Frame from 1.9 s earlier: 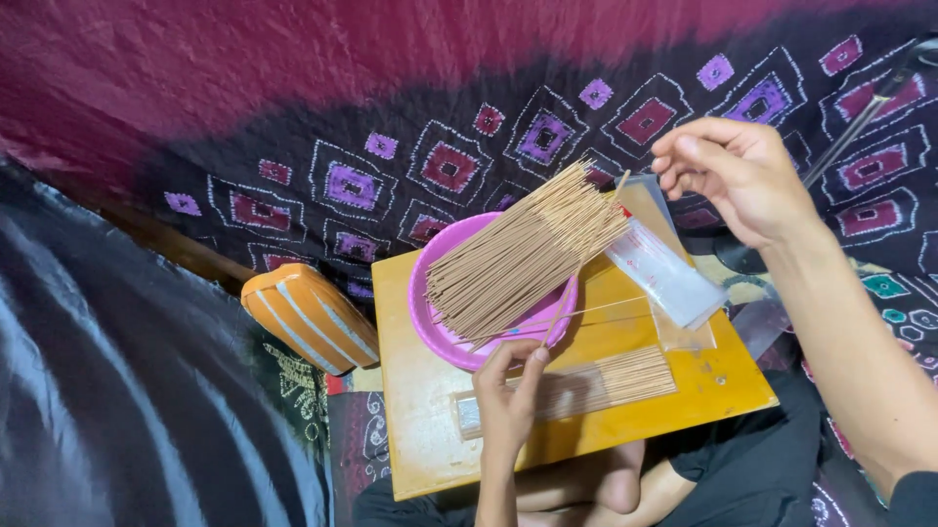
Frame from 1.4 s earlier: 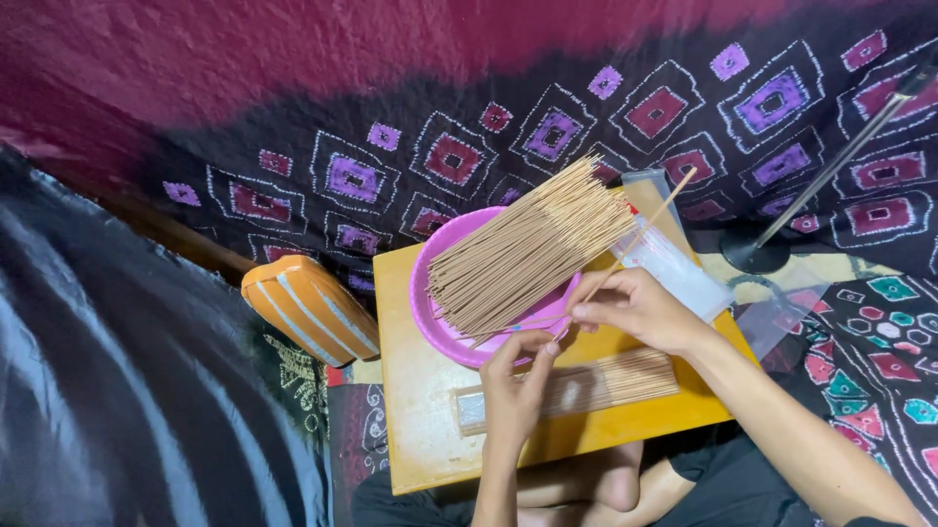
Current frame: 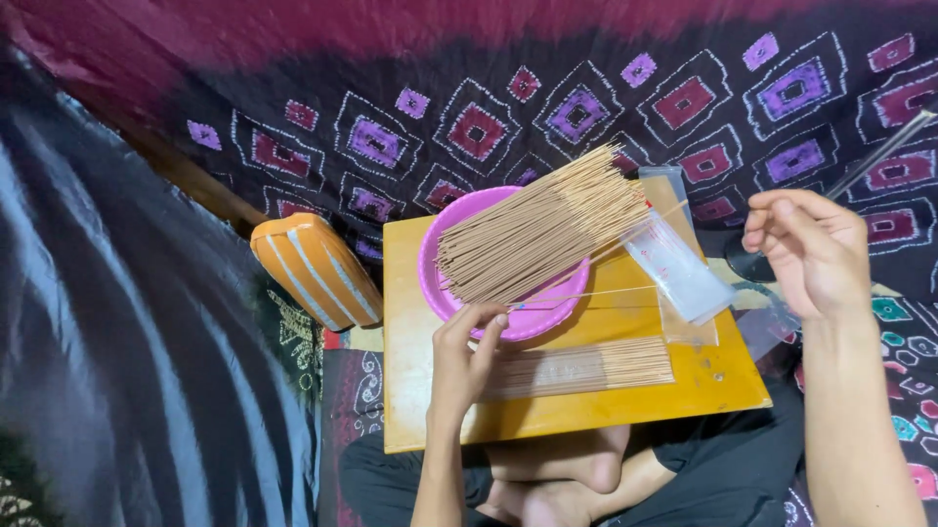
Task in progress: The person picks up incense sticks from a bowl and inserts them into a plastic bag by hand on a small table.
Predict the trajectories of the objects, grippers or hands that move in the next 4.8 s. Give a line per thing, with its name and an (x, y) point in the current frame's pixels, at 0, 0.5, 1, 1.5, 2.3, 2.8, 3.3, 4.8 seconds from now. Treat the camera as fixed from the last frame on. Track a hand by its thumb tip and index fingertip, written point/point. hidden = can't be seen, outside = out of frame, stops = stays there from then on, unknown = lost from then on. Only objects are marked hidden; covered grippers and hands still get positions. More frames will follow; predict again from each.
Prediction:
thin incense stick: (601, 255) (660, 277) (658, 287) (632, 295) (616, 322) (603, 317) (582, 322) (529, 251)
left hand: (502, 321)/(507, 312) (542, 319)/(550, 316) (546, 317)/(552, 313) (544, 316)/(546, 315) (568, 346)/(570, 331) (555, 334)/(558, 331) (541, 334)/(547, 331) (568, 327)/(567, 325)
right hand: (781, 205)/(762, 198) (563, 319)/(555, 306) (577, 311)/(573, 303) (624, 298)/(621, 288) (619, 342)/(609, 304) (576, 333)/(569, 324) (572, 331)/(568, 322) (570, 348)/(560, 337)

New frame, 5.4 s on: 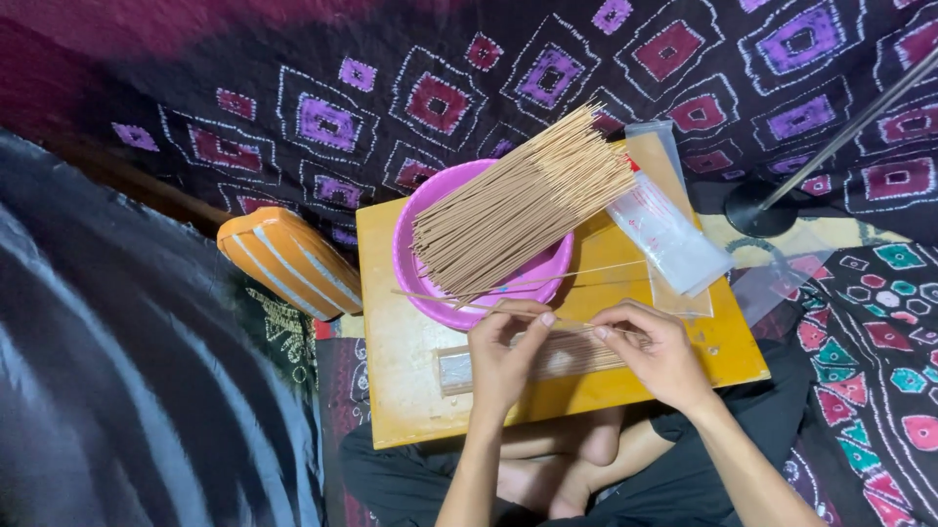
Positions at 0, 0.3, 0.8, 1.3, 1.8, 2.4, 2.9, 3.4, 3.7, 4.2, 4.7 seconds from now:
thin incense stick: (506, 312) (534, 310) (558, 328) (694, 292) (749, 311) (737, 317) (695, 318) (679, 314) (665, 316) (656, 323) (668, 315)
left hand: (553, 319)/(549, 315) (501, 307)/(498, 301) (428, 305)/(443, 325) (595, 366)/(571, 319) (592, 362)/(573, 320) (594, 365)/(572, 322) stops
right hand: (602, 334)/(590, 329) (632, 321)/(619, 316) (681, 309)/(671, 301) (779, 314)/(766, 295) (861, 320)/(851, 305) (840, 322)/(828, 307) (798, 315)/(787, 301) (777, 302)/(767, 288) (760, 305)/(748, 294) (752, 315)/(736, 306) (759, 310)/(751, 293)

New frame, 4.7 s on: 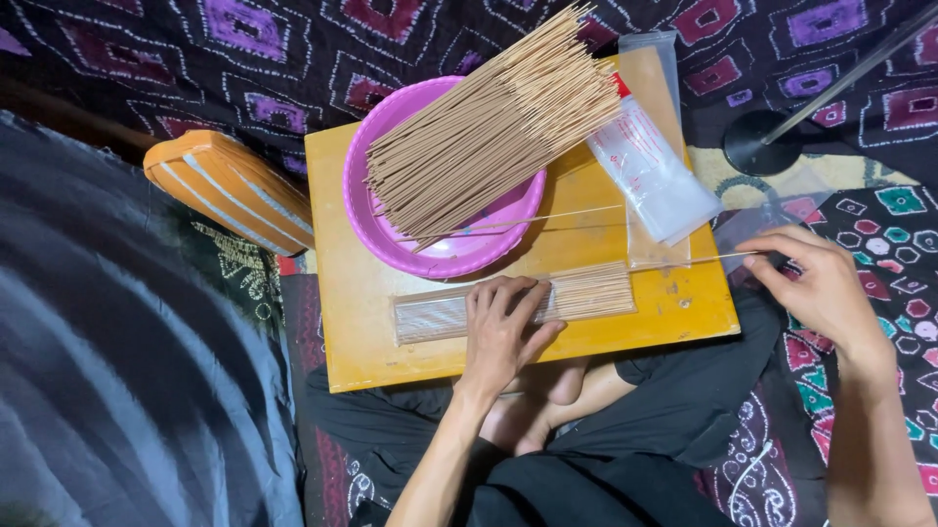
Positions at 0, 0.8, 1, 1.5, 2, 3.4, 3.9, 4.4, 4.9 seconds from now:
thin incense stick: (652, 266) (628, 269) (631, 269) (594, 274) (552, 279) hidden hidden hidden hidden
left hand: (562, 322)/(547, 283) (559, 323)/(543, 284) (556, 323)/(542, 285) (553, 325)/(539, 286) (548, 325)/(535, 288) (515, 347)/(494, 295) (490, 343)/(475, 295) (486, 330)/(478, 285) (476, 324)/(476, 290)
right hand: (753, 267)/(747, 247) (745, 270)/(726, 251) (740, 265)/(728, 248) (700, 267)/(691, 254) (658, 275)/(648, 262) (479, 359)/(478, 307) (541, 335)/(546, 277) (542, 318)/(541, 278) (543, 317)/(542, 284)

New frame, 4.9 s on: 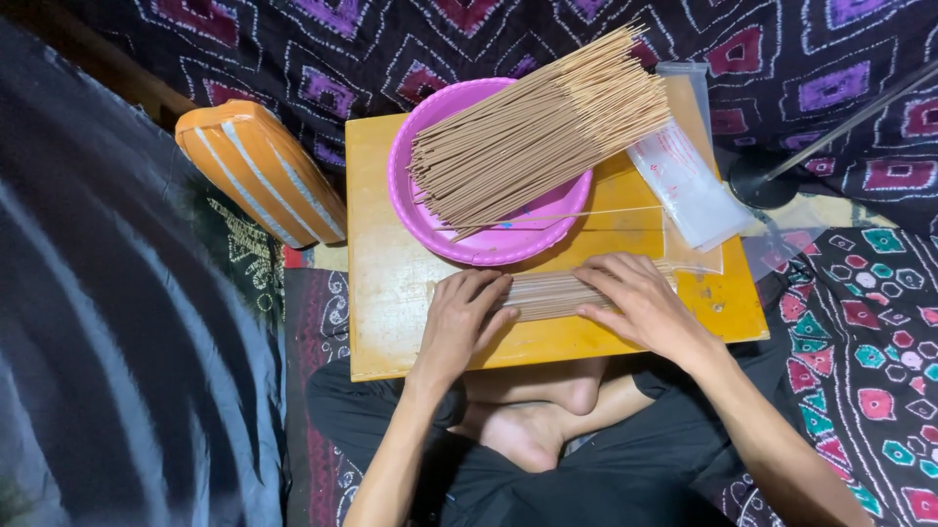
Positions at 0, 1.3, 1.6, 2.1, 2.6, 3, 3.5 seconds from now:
thin incense stick: (554, 215) (554, 215) (552, 213) (531, 199) (494, 160) (485, 175) (513, 162)
left hand: (515, 311)/(514, 280) (496, 304)/(500, 300) (514, 255)/(522, 235) (570, 247)/(570, 223) (573, 159)/(565, 148) (562, 177)/(559, 166) (450, 148)/(446, 144)
right hand: (580, 307)/(578, 277) (604, 288)/(604, 288) (604, 211)/(603, 206) (603, 206)/(593, 200) (575, 168)/(563, 164) (573, 180)/(564, 177) (588, 183)/(580, 180)

